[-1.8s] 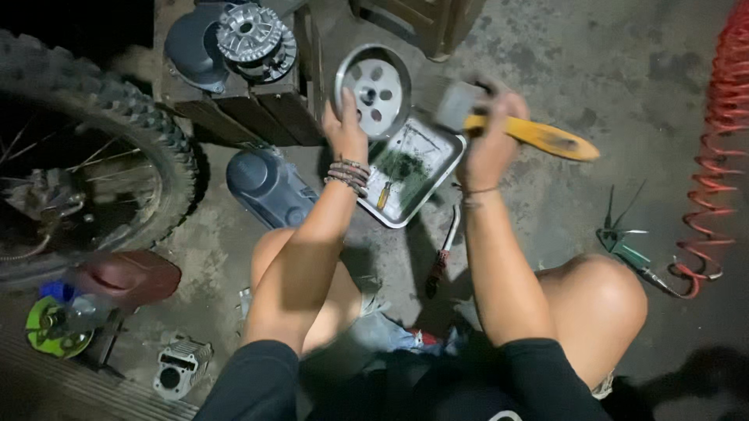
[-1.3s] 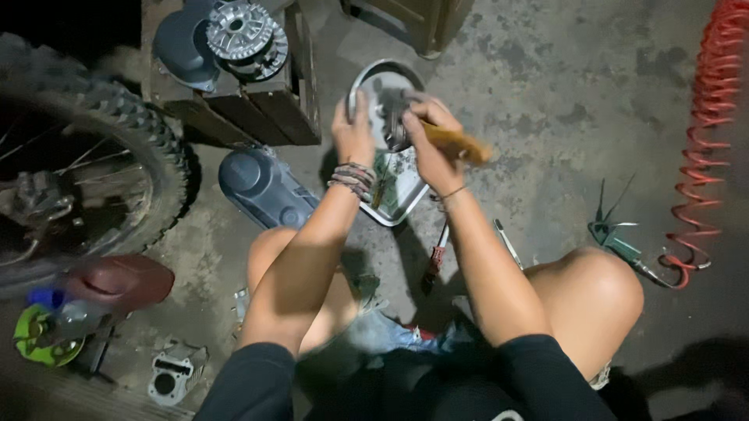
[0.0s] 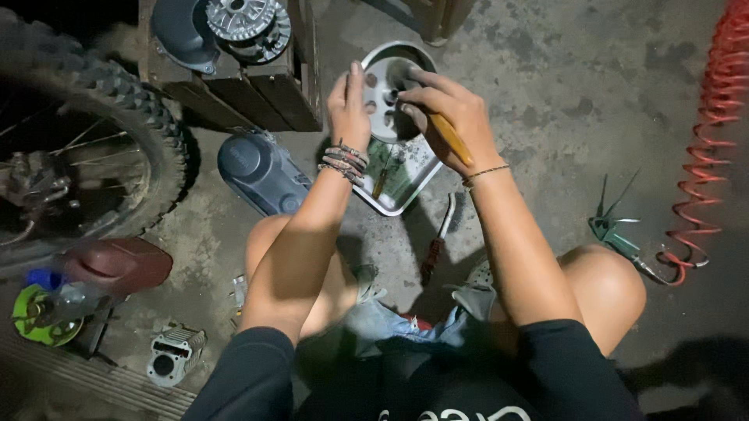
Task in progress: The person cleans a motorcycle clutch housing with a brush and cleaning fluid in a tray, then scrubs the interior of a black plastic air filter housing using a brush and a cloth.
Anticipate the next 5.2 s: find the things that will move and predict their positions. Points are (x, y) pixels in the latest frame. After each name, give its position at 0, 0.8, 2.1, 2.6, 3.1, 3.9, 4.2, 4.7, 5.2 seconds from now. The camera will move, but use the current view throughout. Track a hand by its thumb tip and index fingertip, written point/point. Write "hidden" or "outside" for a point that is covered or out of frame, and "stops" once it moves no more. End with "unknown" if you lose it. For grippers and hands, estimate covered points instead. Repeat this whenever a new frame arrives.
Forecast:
round silver clutch housing with holes: (397, 91) (396, 106) (393, 112) (396, 124) (395, 131) (406, 117) (407, 109) (393, 104) (383, 91)
paintbrush with yellow handle: (433, 116) (443, 119) (435, 146) (467, 112) (428, 143) (444, 128) (453, 110) (466, 105) (472, 100)
left hand: (354, 70)/(370, 76) (374, 82)/(371, 81) (377, 105)/(359, 101) (376, 93)/(371, 110) (367, 100)/(371, 109) (377, 110)/(382, 107) (373, 91)/(378, 91) (362, 86)/(361, 87) (338, 81)/(355, 84)
right hand: (411, 105)/(405, 99) (425, 115)/(430, 102) (410, 139)/(414, 144) (447, 99)/(452, 93) (413, 134)/(405, 120) (419, 99)/(428, 93) (412, 110)/(420, 95) (434, 94)/(442, 81) (433, 92)/(433, 78)

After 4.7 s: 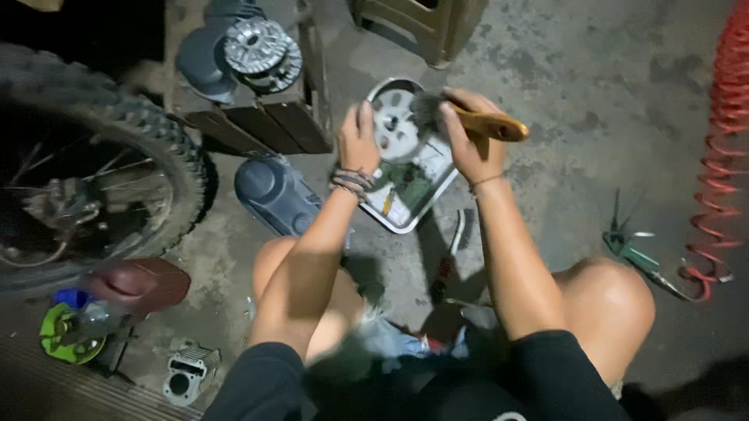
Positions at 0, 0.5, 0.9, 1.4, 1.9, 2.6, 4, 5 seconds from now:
round silver clutch housing with holes: (397, 120) (387, 109) (393, 114) (395, 115) (405, 111) (383, 134) (377, 128) (341, 98)
paintbrush with yellow handle: (466, 119) (470, 114) (430, 121) (432, 138) (476, 123) (417, 138) (436, 119) (489, 100)
left hand: (366, 105)/(366, 106) (343, 101)/(361, 103) (360, 103)/(369, 110) (355, 98)/(367, 101) (357, 80)/(371, 92) (373, 98)/(389, 105) (350, 99)/(375, 102) (293, 102)/(337, 70)
right hand: (435, 109)/(442, 97) (433, 108)/(432, 95) (407, 123)/(404, 108) (413, 118)/(412, 102) (452, 107)/(446, 108) (414, 139)/(412, 134) (412, 122)/(406, 88) (456, 107)/(462, 91)

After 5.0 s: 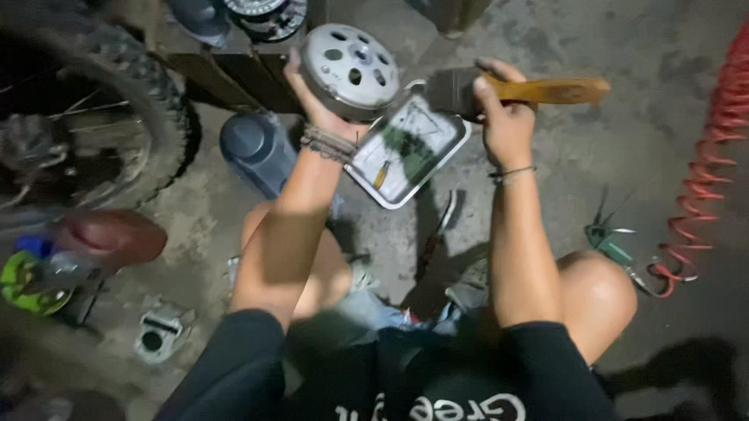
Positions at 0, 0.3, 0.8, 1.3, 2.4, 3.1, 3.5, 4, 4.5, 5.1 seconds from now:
round silver clutch housing with holes: (350, 71) (356, 88) (371, 98) (396, 150) (368, 92) (403, 91) (407, 91) (413, 96) (414, 111) (407, 115)
paintbrush with yellow handle: (506, 91) (444, 130) (498, 94) (553, 86) (414, 119) (463, 112) (512, 103) (472, 113) (450, 116) (438, 129)
left hand: (299, 69)/(347, 40) (320, 79)/(341, 63) (339, 76)/(366, 69) (397, 135)/(426, 128) (333, 35)/(348, 57) (362, 61)/(382, 61) (373, 70)/(371, 81) (379, 78)/(378, 88) (385, 73)/(385, 88) (392, 78)/(378, 83)
right hand: (471, 95)/(479, 78) (422, 114)/(424, 99) (462, 84)/(460, 70) (519, 78)/(515, 69) (408, 136)/(402, 91) (449, 98)/(447, 113) (515, 73)/(507, 68) (460, 88)/(465, 87) (421, 106)/(422, 96) (424, 125)/(425, 111)

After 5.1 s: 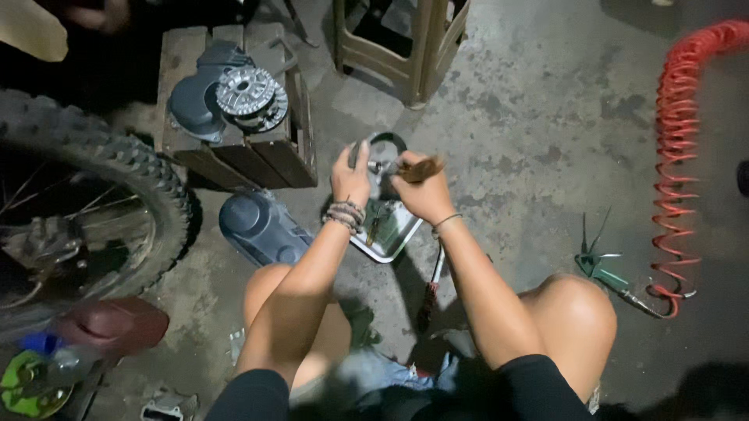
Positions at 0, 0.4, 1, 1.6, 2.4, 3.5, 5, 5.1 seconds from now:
round silver clutch housing with holes: (384, 165) (379, 155) (382, 159) (383, 160) (376, 156) (374, 148) (383, 181) (386, 178)
paintbrush with yellow handle: (412, 174) (461, 154) (432, 159) (437, 151) (419, 170) (422, 157) (427, 168) (429, 164)
left hand: (366, 136)/(356, 142) (349, 135)/(350, 140) (357, 135)/(352, 136) (356, 132)/(355, 140) (353, 136)/(344, 136) (366, 143)/(352, 133) (382, 155)/(354, 164) (387, 155)/(356, 166)
right hand: (399, 172)/(399, 160) (428, 147)/(433, 138) (398, 154)/(403, 144) (409, 151)/(406, 135) (406, 160)/(405, 148) (408, 158)/(411, 144) (411, 151)/(417, 151) (406, 157)/(409, 154)

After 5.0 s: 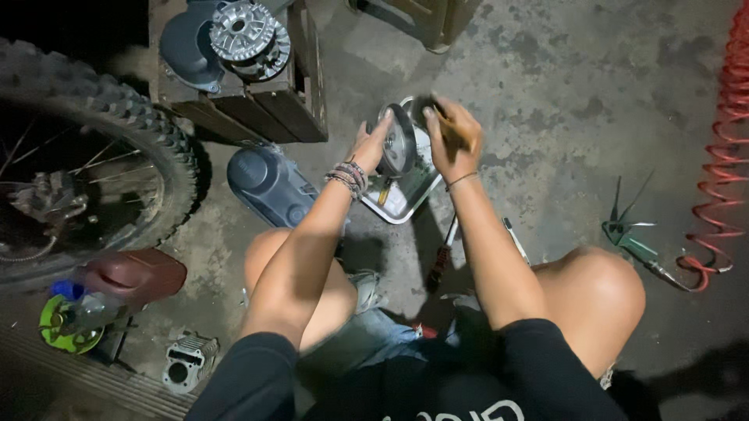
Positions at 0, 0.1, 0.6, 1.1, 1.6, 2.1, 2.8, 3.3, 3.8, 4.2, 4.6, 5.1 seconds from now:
round silver clutch housing with holes: (396, 140) (399, 137) (396, 153) (392, 144) (384, 132) (406, 164) (401, 148) (366, 130) (365, 121) (373, 131) (374, 117) (377, 107)
paintbrush with yellow handle: (445, 126) (448, 121) (434, 149) (478, 103) (469, 95) (449, 69) (457, 115) (478, 105) (464, 112) (439, 117) (446, 109) (418, 118)
left hand: (394, 111)/(364, 120) (400, 111)/(366, 122) (397, 119)/(377, 130) (400, 166)/(381, 129) (382, 161)/(394, 113) (389, 172)/(423, 165) (402, 168)/(412, 142) (378, 145)/(348, 114) (356, 108)/(347, 114) (347, 96)/(354, 98) (352, 109)/(345, 109) (342, 90)/(351, 85)
right hand: (428, 106)/(435, 105) (422, 113)/(425, 109) (413, 130)/(415, 122) (460, 87)/(465, 91) (453, 79)/(458, 87) (427, 64)/(435, 72) (432, 105)/(439, 100) (425, 105)/(428, 95) (434, 91)/(441, 88) (416, 97)/(419, 94) (423, 90)/(427, 90) (389, 97)/(394, 93)

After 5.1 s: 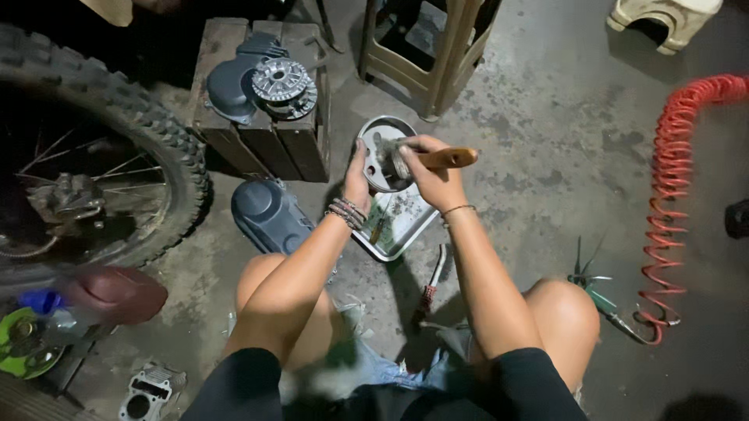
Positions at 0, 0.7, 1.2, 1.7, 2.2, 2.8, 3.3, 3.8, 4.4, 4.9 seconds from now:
round silver clutch housing with holes: (387, 153) (406, 161) (403, 157) (393, 145) (392, 151) (395, 150) (402, 156) (395, 153) (377, 150) (383, 148)
paintbrush with yellow handle: (426, 160) (441, 163) (437, 166) (470, 153) (429, 163) (453, 158) (452, 158) (436, 159) (432, 157) (441, 150)
left hand: (363, 136)/(366, 135) (392, 138)/(391, 138) (388, 137)/(394, 134) (368, 132)/(374, 131) (383, 141)/(376, 131) (381, 140)/(372, 132) (386, 146)/(376, 139) (380, 140)/(369, 144) (361, 137)/(359, 135) (369, 133)/(356, 135)
right hand: (406, 142)/(408, 140) (416, 155)/(416, 151) (420, 157)/(423, 137) (433, 142)/(437, 122) (407, 161)/(409, 141) (422, 152)/(428, 137) (426, 147)/(430, 132) (415, 151)/(416, 134) (405, 161)/(406, 141) (408, 140)/(415, 123)

